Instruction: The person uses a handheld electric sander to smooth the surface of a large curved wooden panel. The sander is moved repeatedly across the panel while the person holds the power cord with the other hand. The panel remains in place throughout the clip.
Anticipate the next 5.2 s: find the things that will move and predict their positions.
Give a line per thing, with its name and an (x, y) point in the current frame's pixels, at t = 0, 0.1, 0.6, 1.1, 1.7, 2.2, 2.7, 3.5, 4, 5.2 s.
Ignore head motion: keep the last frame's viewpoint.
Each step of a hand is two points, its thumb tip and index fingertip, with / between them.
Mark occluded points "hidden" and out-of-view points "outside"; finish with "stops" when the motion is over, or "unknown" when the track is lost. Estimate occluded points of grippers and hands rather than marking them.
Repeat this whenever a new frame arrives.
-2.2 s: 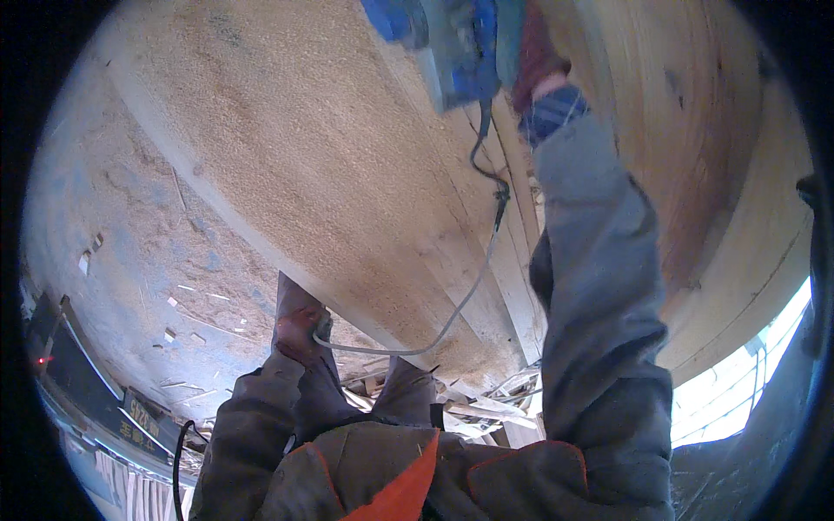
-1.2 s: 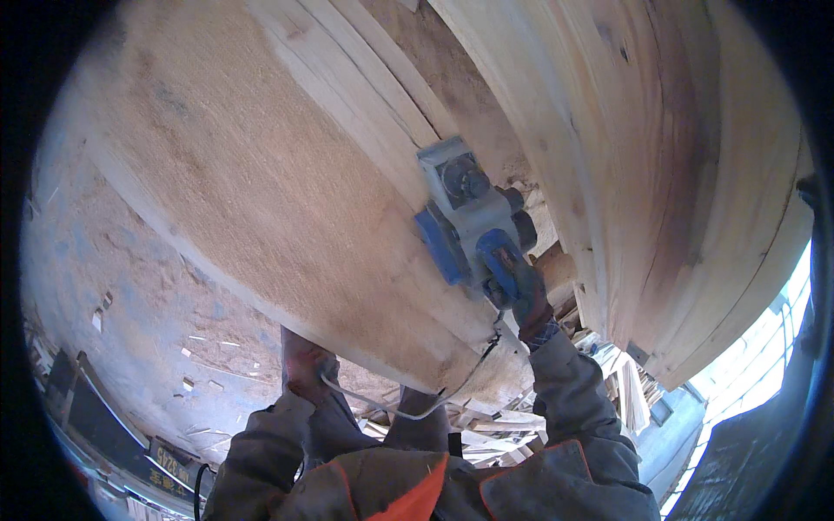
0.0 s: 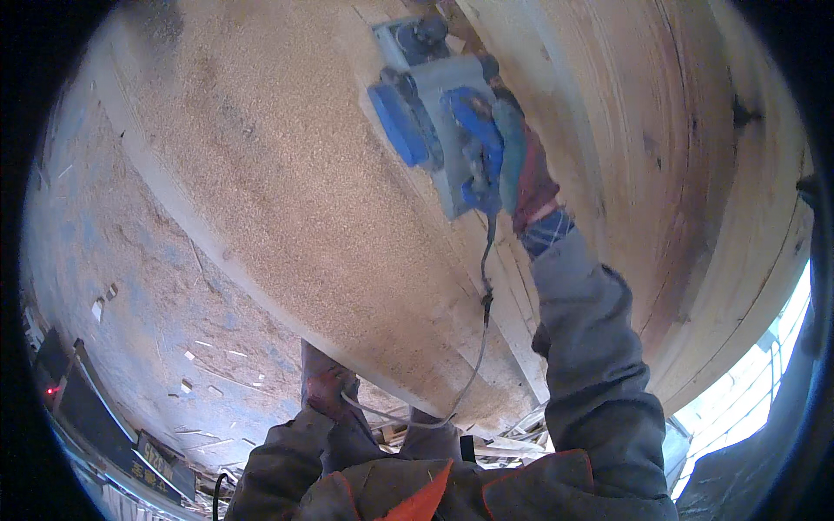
blue and grey electric sander: (438, 115) (431, 94) (445, 159) (502, 313) (412, 156) (467, 249) (522, 356) (499, 258) (480, 186) (470, 213)
grey power cord: (437, 425) (441, 418) (434, 415) (423, 443) (438, 426) (430, 426) (412, 443) (411, 438) (423, 434) (431, 416)
left hand: (349, 385)/(344, 372) (345, 384)/(339, 370) (346, 402)/(342, 379) stops
right hand: (498, 101)/(462, 104) (500, 70)/(462, 71) (513, 159)/(486, 142) (535, 353)/(515, 345) (468, 213)/(470, 188) (508, 290)/(505, 270) (543, 388)/(536, 378) (521, 313)/(528, 294) (514, 223)/(504, 205) (514, 251)/(492, 233)

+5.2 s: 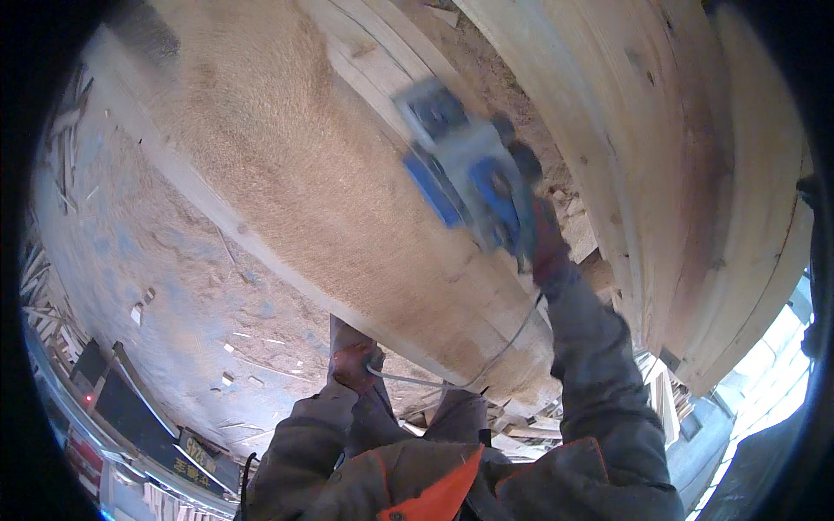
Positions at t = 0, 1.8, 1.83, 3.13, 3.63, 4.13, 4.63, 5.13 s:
blue and grey electric sander: (468, 165) (522, 255) (528, 266) (369, 94) (445, 178) (553, 313) (564, 307) (547, 250)
grey power cord: (459, 387) (471, 391) (470, 397) (463, 367) (466, 375) (443, 412) (453, 409) (452, 407)
left hand: (377, 370)/(376, 347) (383, 377)/(380, 351) (384, 377)/(381, 351) (374, 363)/(370, 343) (373, 368)/(370, 348) (373, 365)/(373, 349) (392, 361)/(388, 345) (383, 350)/(382, 335)
right hand: (515, 198)/(495, 184) (553, 291)/(546, 281) (562, 299)/(551, 293) (357, 33)/(357, 35) (466, 160)/(454, 139) (579, 349)/(570, 342) (582, 346)/(587, 333) (585, 293)/(577, 286)

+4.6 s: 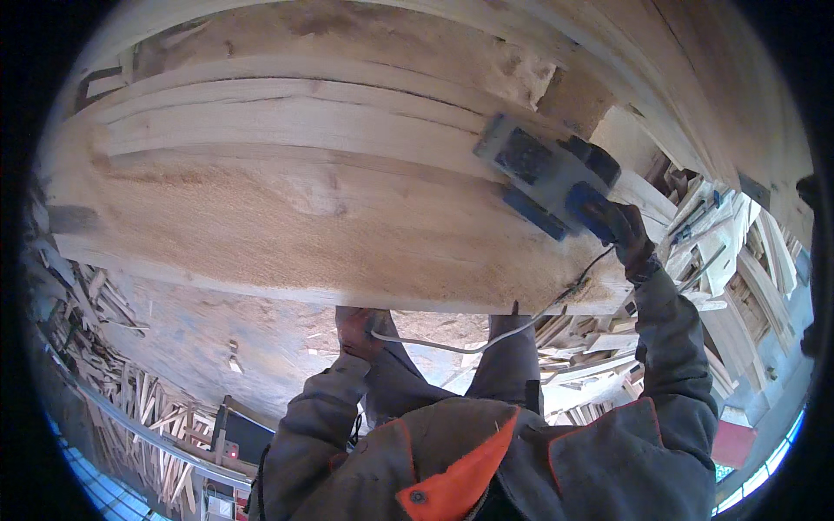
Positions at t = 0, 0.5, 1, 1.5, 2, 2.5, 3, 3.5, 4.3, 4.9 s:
blue and grey electric sander: (551, 178) (449, 125) (247, 87) (446, 161) (544, 200) (372, 137) (521, 192) (606, 240) (426, 174) (598, 262)
grey power cord: (476, 350) (468, 350) (446, 342) (469, 328) (473, 345) (421, 333) (478, 329) (506, 360) (448, 344) (495, 357)
left hand: (384, 322)/(378, 307) (368, 316)/(369, 299) (375, 326)/(367, 303) (379, 326)/(375, 306) (379, 318)/(376, 308) (373, 307)/(367, 296) (402, 345)/(398, 330) (423, 369)/(425, 343) (403, 345)/(401, 336) (410, 356)/(412, 332)
right hand: (605, 223)/(601, 203) (537, 152)/(529, 146) (266, 77)/(271, 53) (520, 191)/(496, 172) (604, 228)/(590, 215) (360, 160)/(349, 146) (560, 219)/(544, 212) (645, 264)/(631, 254) (423, 206)/(416, 181) (636, 289)/(622, 281)

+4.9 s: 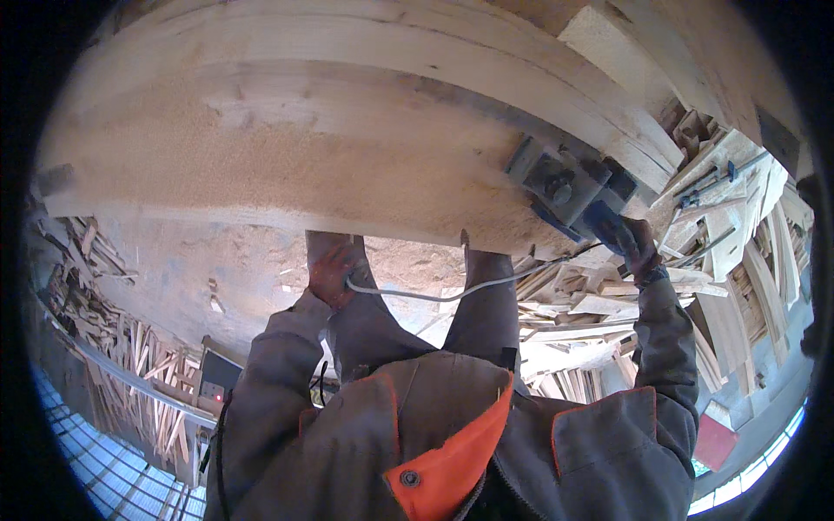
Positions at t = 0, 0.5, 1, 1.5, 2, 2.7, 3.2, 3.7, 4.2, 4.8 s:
blue and grey electric sander: (575, 194) (446, 126) (293, 96) (460, 144) (351, 62) (278, 41) (288, 121) (241, 65) (543, 183) (457, 42)
grey power cord: (450, 298) (443, 300) (409, 295) (410, 305) (434, 300) (408, 304) (406, 306) (359, 297) (442, 301) (414, 288)
left hand: (353, 289)/(356, 261) (350, 292)/(349, 261) (341, 283)/(340, 258) (323, 283)/(327, 259) (362, 297)/(365, 270) (351, 303)/(353, 272) (343, 298)/(344, 275) (347, 290)/(349, 265) (351, 291)/(357, 263) (368, 275)/(369, 258)
right hand: (621, 234)/(605, 223) (511, 180)/(515, 162) (307, 117)/(318, 104) (512, 199)/(497, 200) (371, 86)/(383, 60) (310, 57)/(304, 35) (312, 174)/(305, 145) (217, 81)/(241, 77) (590, 238)/(572, 219) (451, 56)/(448, 50)

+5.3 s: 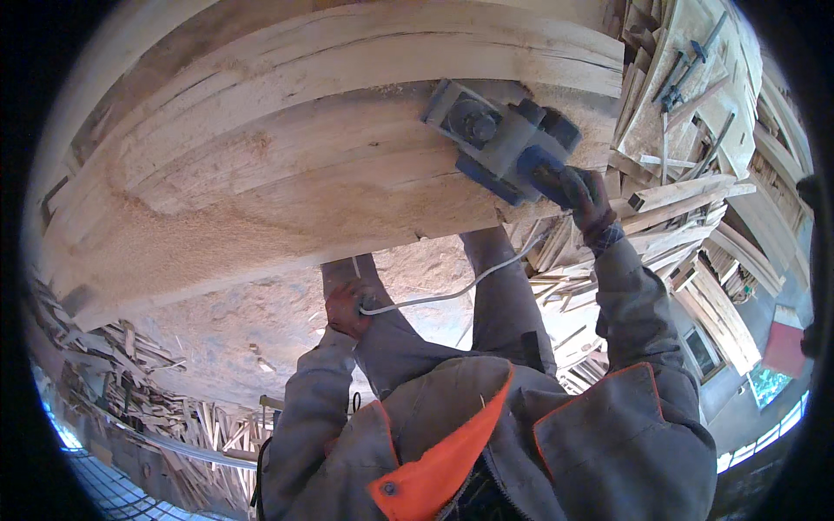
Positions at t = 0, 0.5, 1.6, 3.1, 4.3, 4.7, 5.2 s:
blue and grey electric sander: (504, 143) (362, 72) (457, 79) (635, 93) (496, 51) (591, 133) (499, 129)
grey power cord: (459, 293) (472, 285) (533, 273) (671, 266) (670, 260) (662, 284) (647, 295)
left hand: (372, 306)/(369, 292) (412, 304)/(409, 289) (492, 296)/(486, 272) (632, 287)/(625, 265) (628, 290)/(617, 274) (626, 297)/(610, 282) (596, 311)/(583, 300)
right hand: (572, 177)/(553, 174) (377, 79)/(384, 76) (487, 90)/(497, 93) (677, 106)/(657, 105) (510, 26)/outside (640, 148)/(630, 140) (546, 123)/(527, 100)

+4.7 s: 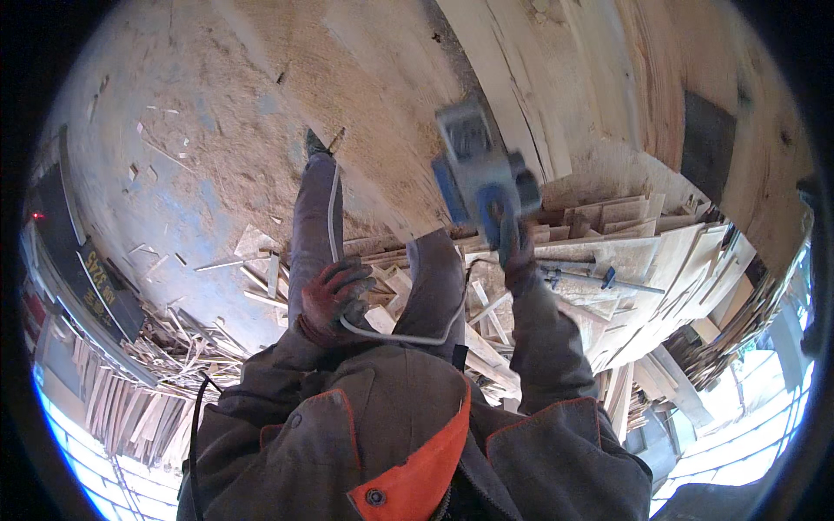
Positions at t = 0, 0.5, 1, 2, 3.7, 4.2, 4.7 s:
blue and grey electric sander: (482, 172) (433, 80) (446, 207) (329, 34) outside outside outside
grey power cord: (417, 340) (389, 344) (376, 295) (220, 279) (255, 207) (275, 181) (293, 201)
left hand: (366, 316)/(365, 281) (324, 308)/(322, 282) (315, 282)/(318, 249) (116, 302)/(124, 279) (242, 149)/(248, 131) (231, 148)/(238, 127) (250, 158)/(256, 135)
right hand: (508, 222)/(504, 214) (464, 120)/(477, 85) (466, 256)/(458, 244) (350, 30)/(383, 6) outside unknown

